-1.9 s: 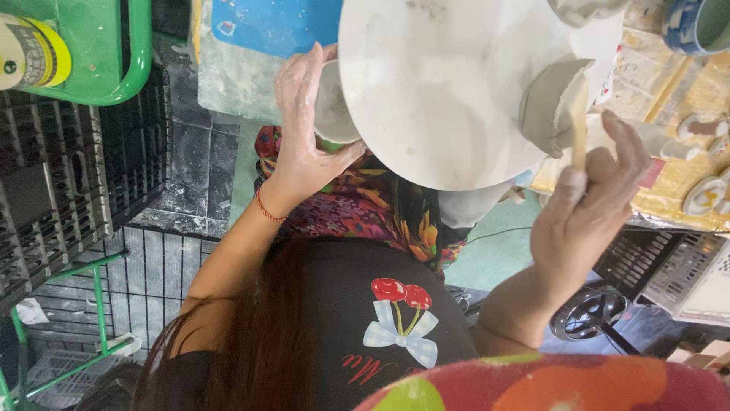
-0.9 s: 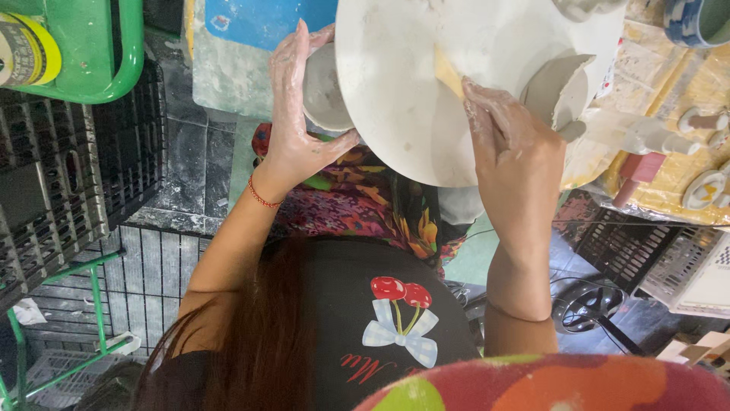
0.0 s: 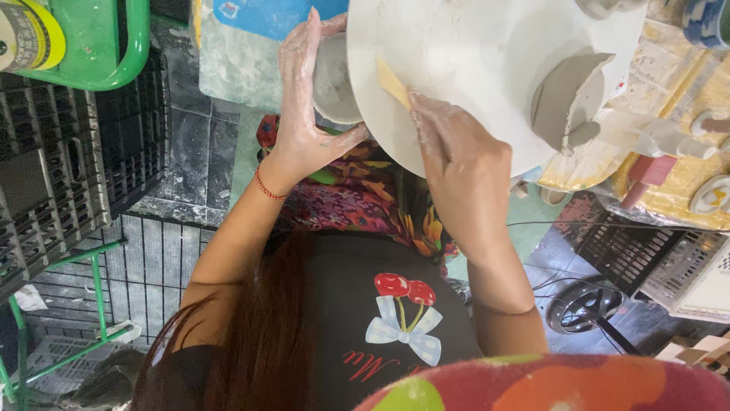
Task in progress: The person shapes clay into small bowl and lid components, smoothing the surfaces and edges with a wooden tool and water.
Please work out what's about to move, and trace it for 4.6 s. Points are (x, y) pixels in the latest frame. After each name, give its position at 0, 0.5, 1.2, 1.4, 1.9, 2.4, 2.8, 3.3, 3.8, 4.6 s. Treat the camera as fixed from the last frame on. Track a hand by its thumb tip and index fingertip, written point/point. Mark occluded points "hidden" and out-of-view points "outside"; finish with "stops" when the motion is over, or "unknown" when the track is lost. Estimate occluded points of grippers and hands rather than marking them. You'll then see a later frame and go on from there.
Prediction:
wooden modeling tool: (398, 89) (463, 87) (473, 74) (519, 55) (492, 50) (471, 49) (416, 80) (407, 76) (428, 59) (417, 91)
left hand: (384, 117)/(311, 17) (382, 115)/(301, 16) (379, 113)/(302, 20) (382, 122)/(311, 21) (377, 121)/(305, 18) (373, 117)/(288, 19) (379, 121)/(297, 5) (378, 120)/(285, 6) (378, 123)/(282, 6) (371, 125)/(290, 12)
right hand: (423, 126)/(418, 101) (479, 116)/(481, 97) (494, 108)/(490, 90) (537, 92)/(529, 72) (513, 86)/(510, 67) (501, 86)/(493, 66) (448, 117)/(444, 92) (431, 112)/(427, 87) (448, 88)/(445, 66) (441, 120)/(438, 97)

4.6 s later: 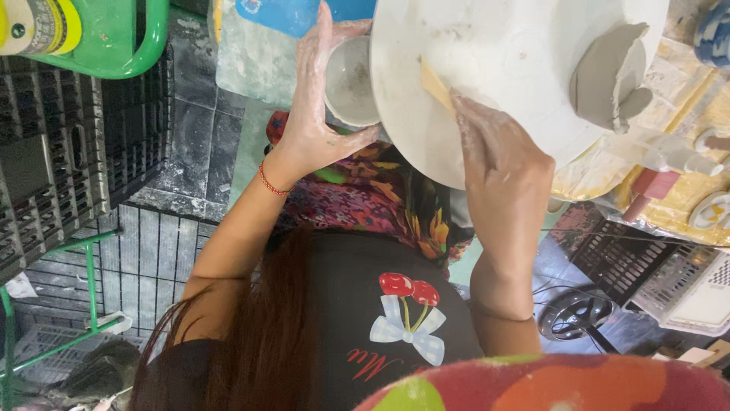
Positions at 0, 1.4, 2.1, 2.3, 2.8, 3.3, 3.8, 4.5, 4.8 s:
wooden modeling tool: (439, 91) (467, 137) (418, 158) (418, 161) (397, 142) (395, 143) (390, 145) (412, 129) (414, 128)
small ceramic water cup: (356, 81) (358, 87) (353, 101) (332, 76) (318, 81) stops
left hand: (387, 123)/(319, 7) (392, 129)/(327, 21) (386, 139)/(309, 50) (364, 113)/(276, 30) (362, 145)/(352, 87) (368, 138)/(362, 98) (356, 118)/(352, 107) (329, 88)/(330, 77) (337, 100)/(308, 100)
right hand: (461, 121)/(460, 99) (487, 162)/(488, 139) (444, 172)/(437, 157) (444, 174)/(437, 160) (425, 158)/(420, 145) (424, 159)/(420, 146) (422, 161)/(415, 148) (442, 150)/(434, 136) (440, 148)/(433, 134)

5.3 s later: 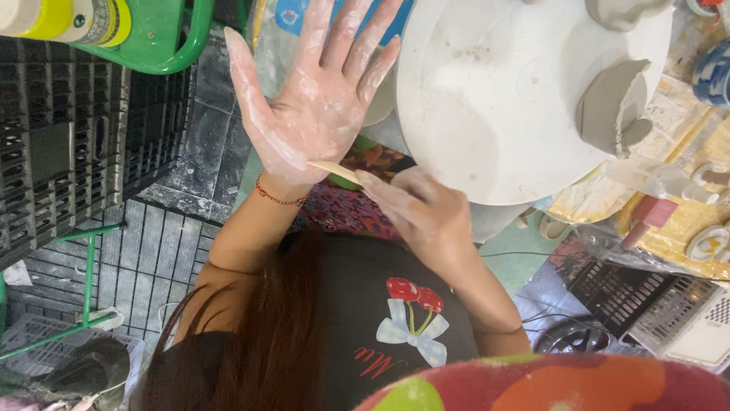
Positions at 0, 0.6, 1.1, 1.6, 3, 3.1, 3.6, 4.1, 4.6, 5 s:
wooden modeling tool: (346, 174) (372, 155) (385, 117) (366, 122) (439, 136) (445, 135) (452, 134) (453, 132) (465, 120) (464, 119)
small ceramic water cup: (380, 100) (380, 100) (380, 100) (380, 100) (380, 100) (380, 100) (380, 100) (380, 100) (359, 104) (358, 102)
left hand: (224, 43)/outside (209, 50)/outside (241, 58)/outside (270, 49)/outside (364, 101)/(350, 49) (354, 97)/(340, 52) (352, 92)/(361, 58) (385, 120)/(341, 32) (383, 148)/(343, 46) (303, 70)/outside
right hand: (377, 197)/(370, 179) (397, 184)/(385, 159) (408, 165)/(402, 138) (393, 174)/(383, 144) (455, 167)/(462, 154) (460, 163)/(469, 151) (465, 164)/(472, 150) (468, 162)/(474, 148) (476, 149)/(483, 132) (474, 146)/(481, 131)

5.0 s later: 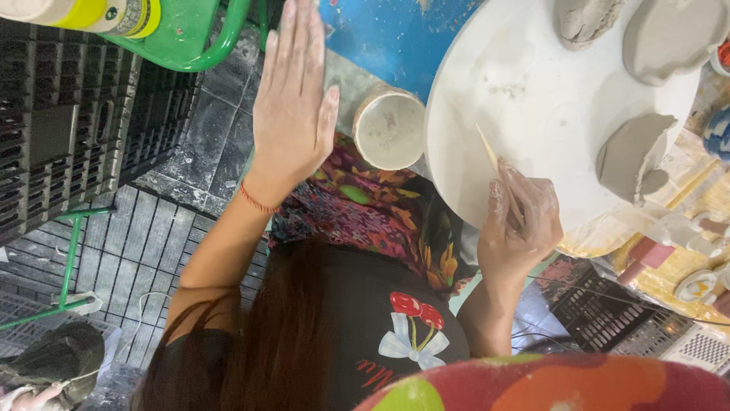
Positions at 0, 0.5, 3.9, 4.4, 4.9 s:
wooden modeling tool: (490, 154) (490, 150) (483, 144) stops
left hand: (340, 89)/(315, 18) (394, 64)/outside (417, 17)/outside unknown
right hand: (496, 181)/(506, 169) (497, 178)/(508, 165) (491, 174)/(500, 157) stops

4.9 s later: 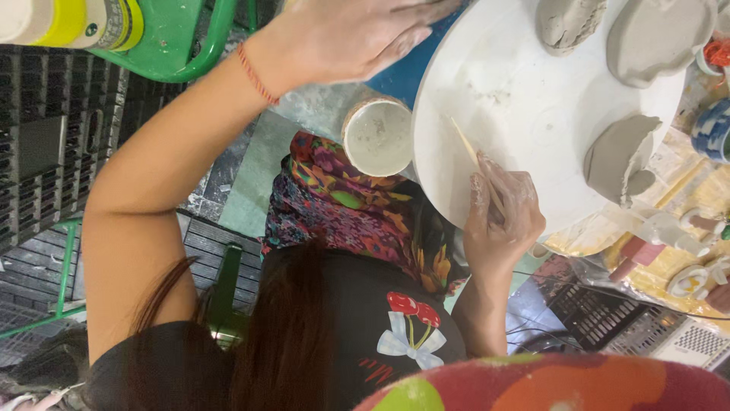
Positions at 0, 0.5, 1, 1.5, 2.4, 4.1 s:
wooden modeling tool: (469, 148) (478, 145) (477, 147) (476, 148) (484, 170) (472, 172)
right hand: (478, 176)/(488, 160) (487, 175)/(494, 159) (484, 174)/(492, 159) (482, 176)/(492, 161) (423, 197)/(501, 171) (423, 194)/(486, 168)

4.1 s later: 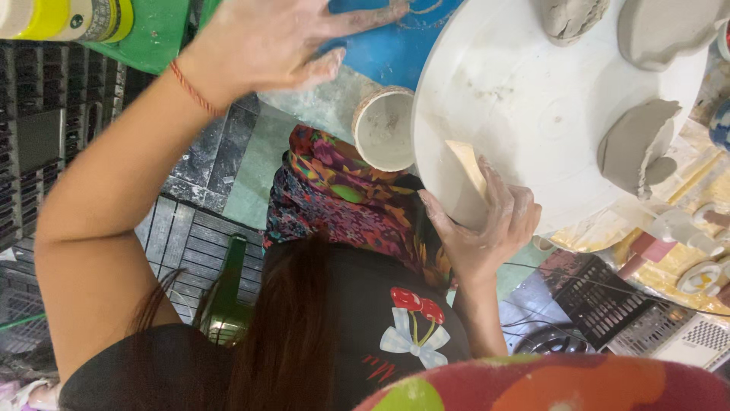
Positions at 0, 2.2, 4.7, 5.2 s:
wooden modeling tool: (472, 169) (481, 170) (489, 166) (493, 164)
left hand: (333, 52)/(379, 10) (411, 46)/outside unknown
right hand: (422, 192)/(487, 165) (429, 192)/(489, 170) (433, 184)/(501, 165) (438, 180)/(504, 162)

